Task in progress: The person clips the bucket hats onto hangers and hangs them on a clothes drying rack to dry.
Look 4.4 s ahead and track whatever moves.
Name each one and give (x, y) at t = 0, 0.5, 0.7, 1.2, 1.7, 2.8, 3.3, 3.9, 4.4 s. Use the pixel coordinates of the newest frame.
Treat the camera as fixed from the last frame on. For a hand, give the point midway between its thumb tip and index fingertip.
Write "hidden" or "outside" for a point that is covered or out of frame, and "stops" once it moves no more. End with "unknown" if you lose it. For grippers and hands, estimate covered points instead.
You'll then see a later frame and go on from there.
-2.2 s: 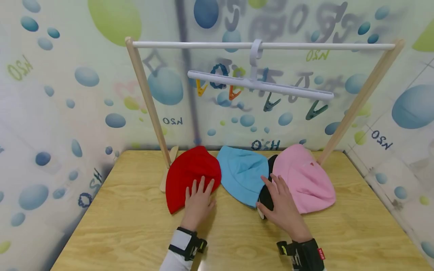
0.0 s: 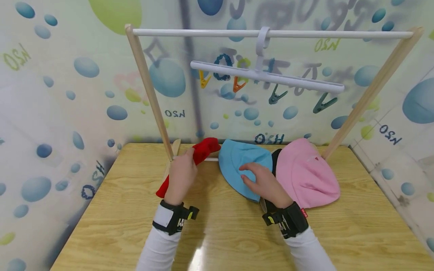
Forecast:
red bucket hat: (199, 153) (196, 157) (195, 156) (196, 157) (193, 153) (190, 152) (189, 151) stops
left hand: (189, 157) (182, 144) (181, 143) (182, 145) (181, 139) (177, 138) (176, 136) (177, 135) (177, 132)
right hand: (237, 174) (230, 167) (227, 160) (220, 137) (211, 115) (204, 83) (198, 87) (196, 90) (194, 93)

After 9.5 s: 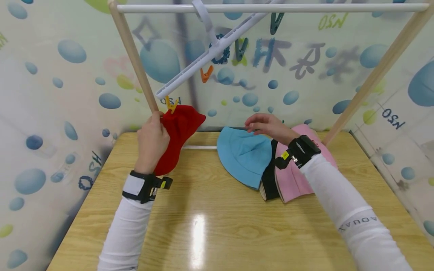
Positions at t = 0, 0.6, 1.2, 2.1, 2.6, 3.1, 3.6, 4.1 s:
light blue bucket hat: (243, 155) (243, 155) (243, 155) (243, 155) (243, 155) (246, 152) (243, 152) (232, 152)
left hand: (158, 119) (168, 118) (196, 131) (229, 150) (247, 156) (262, 166) (255, 171) (243, 173)
right hand: (245, 124) (253, 124) (255, 121) (260, 122) (263, 121) (266, 123) (267, 126) (264, 129)

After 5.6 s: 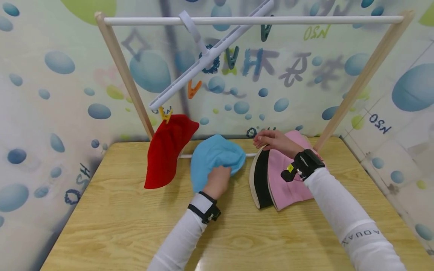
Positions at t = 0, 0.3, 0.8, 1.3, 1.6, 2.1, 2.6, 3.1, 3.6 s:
light blue bucket hat: (215, 158) (214, 157) (221, 155) (218, 150) (214, 148) (214, 150) (212, 152) (211, 153) (209, 155)
left hand: (224, 176) (220, 172) (213, 158) (209, 150) (204, 146) (203, 144) (200, 146) (197, 148) (195, 152)
right hand: (253, 139) (252, 139) (251, 138) (247, 133) (244, 130) (234, 118) (216, 99) (200, 84) (197, 88)

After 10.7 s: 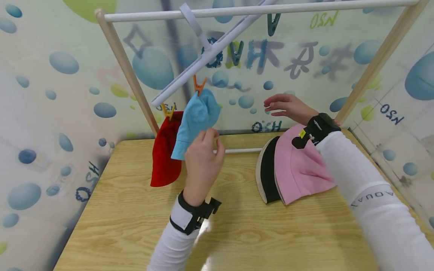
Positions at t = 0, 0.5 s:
left hand: (214, 138) (225, 145)
right hand: (264, 104) (274, 114)

